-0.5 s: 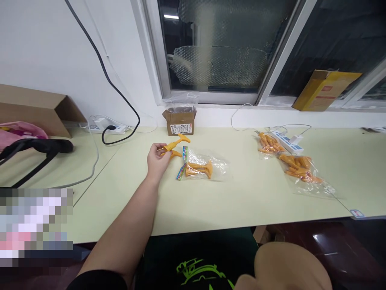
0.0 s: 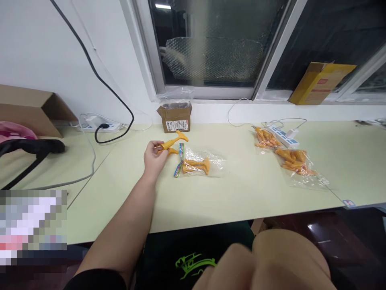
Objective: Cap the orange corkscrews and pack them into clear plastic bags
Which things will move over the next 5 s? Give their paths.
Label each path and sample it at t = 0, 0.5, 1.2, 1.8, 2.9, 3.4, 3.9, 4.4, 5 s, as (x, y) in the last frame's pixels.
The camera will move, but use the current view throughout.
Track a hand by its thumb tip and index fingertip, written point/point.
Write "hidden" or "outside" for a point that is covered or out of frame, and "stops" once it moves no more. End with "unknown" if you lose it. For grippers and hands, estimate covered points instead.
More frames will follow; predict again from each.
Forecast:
orange T-handle corkscrew: (174, 141) (184, 145) (224, 158) (223, 156) (198, 156) (197, 155) (196, 158) stops
orange T-handle corkscrew: (172, 151) (172, 151) (172, 151) (172, 151) (172, 151) (172, 151) (172, 151) (168, 153) (201, 151)
left hand: (170, 150)/(164, 144) (176, 153)/(171, 147) (197, 167)/(195, 158) (188, 160)/(182, 154) (191, 165)/(187, 151) (191, 165)/(185, 152) (187, 160)/(183, 150) (167, 160)/(168, 154) (194, 160)/(191, 161)

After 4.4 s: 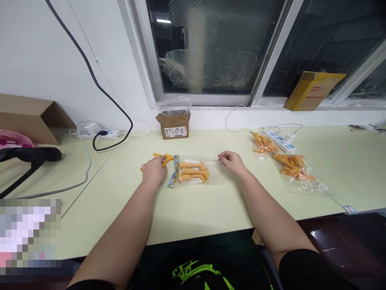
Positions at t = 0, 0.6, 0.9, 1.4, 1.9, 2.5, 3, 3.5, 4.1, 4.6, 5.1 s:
orange T-handle corkscrew: (165, 161) (195, 163) (206, 169) (242, 149) (223, 163) (210, 159) (210, 169) (204, 165) (202, 166) (203, 162) (196, 163)
left hand: (164, 167)/(166, 161) (191, 167)/(189, 168) (200, 174)/(198, 171) (180, 163)/(179, 161) (184, 165)/(179, 159) (184, 166)/(180, 159) (185, 167)/(180, 158) (187, 168)/(181, 157) (189, 170)/(181, 156) (191, 173)/(182, 154) (191, 174)/(182, 155)
right hand: (220, 159)/(218, 158) (216, 159)/(211, 154) (214, 161)/(211, 154) (250, 142)/(251, 142) (230, 155)/(227, 154) (220, 156)/(218, 157) (216, 164)/(214, 163) (215, 164)/(213, 158) (212, 167)/(209, 164) (213, 163)/(210, 157) (204, 169)/(207, 161)

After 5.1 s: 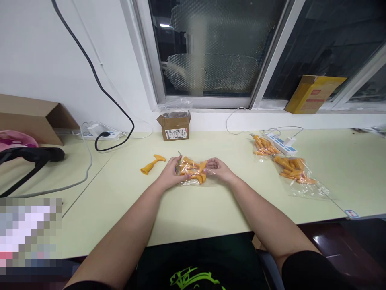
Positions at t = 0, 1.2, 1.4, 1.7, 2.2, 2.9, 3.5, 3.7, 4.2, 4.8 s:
orange T-handle corkscrew: (152, 164) (152, 164) (152, 164) (152, 164) (152, 164) (152, 164) (152, 164) (152, 164) (152, 164) (158, 152)
left hand: (191, 175)/(182, 156) (192, 177)/(184, 157) (192, 177)/(184, 157) (191, 177)/(183, 157) (193, 178)/(184, 156) (192, 177)/(181, 156) (192, 179)/(184, 156) (192, 179)/(184, 157) (179, 163)/(173, 153) (162, 155)/(163, 150)
right hand: (203, 171)/(207, 163) (202, 167)/(204, 163) (202, 170)/(202, 163) (205, 173)/(200, 164) (206, 173)/(205, 166) (204, 174)/(204, 170) (202, 173)/(200, 165) (201, 175)/(199, 166) (204, 173)/(201, 167) (218, 158)/(216, 156)

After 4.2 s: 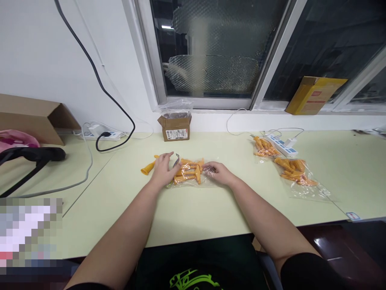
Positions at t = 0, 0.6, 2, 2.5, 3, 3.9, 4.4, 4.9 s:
orange T-handle corkscrew: (150, 166) (159, 153) (216, 164) (204, 166) (202, 175) hidden hidden hidden
left hand: (180, 164)/(174, 153) (163, 155)/(164, 150) (179, 165)/(174, 160) (179, 164)/(178, 162) (176, 162)/(176, 163) (177, 159)/(174, 161) (185, 161)/(180, 161) (193, 172)/(187, 163)
right hand: (205, 173)/(202, 168) (219, 158)/(217, 157) (224, 160)/(223, 157) (214, 166)/(211, 165) (212, 181)/(204, 165) (204, 172)/(204, 162) (204, 173)/(211, 164) (204, 171)/(206, 166)

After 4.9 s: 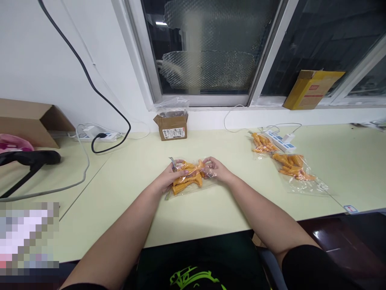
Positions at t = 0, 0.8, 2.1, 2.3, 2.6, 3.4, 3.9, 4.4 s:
clear plastic bag with colorful header: (191, 175) (190, 165) (193, 177) (194, 177) (195, 177) (196, 175) (196, 174) (201, 174)
left hand: (190, 171)/(184, 163) (185, 168)/(178, 159) (191, 167)/(187, 170) (191, 168)/(190, 170) (191, 168)/(189, 171) (187, 163)/(189, 166) (187, 163)/(191, 166) (187, 164)/(187, 166)
right hand: (201, 170)/(203, 164) (205, 165)/(200, 157) (202, 168)/(201, 169) (199, 169)/(199, 170) (200, 167)/(201, 171) (205, 164)/(206, 169) (202, 168)/(200, 169) (209, 162)/(207, 165)

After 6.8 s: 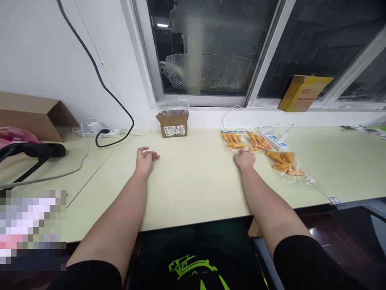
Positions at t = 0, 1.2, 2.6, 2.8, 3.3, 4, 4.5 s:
clear plastic bag with colorful header: (235, 142) hidden (202, 159) (188, 159) (141, 161) (168, 136) (191, 147)
left hand: (153, 153)/(149, 150) (175, 163)/(171, 148) (200, 162)/(196, 159) (179, 154)/(176, 151) (125, 148)/(124, 153) (161, 152)/(156, 149) (176, 151)/(174, 150)

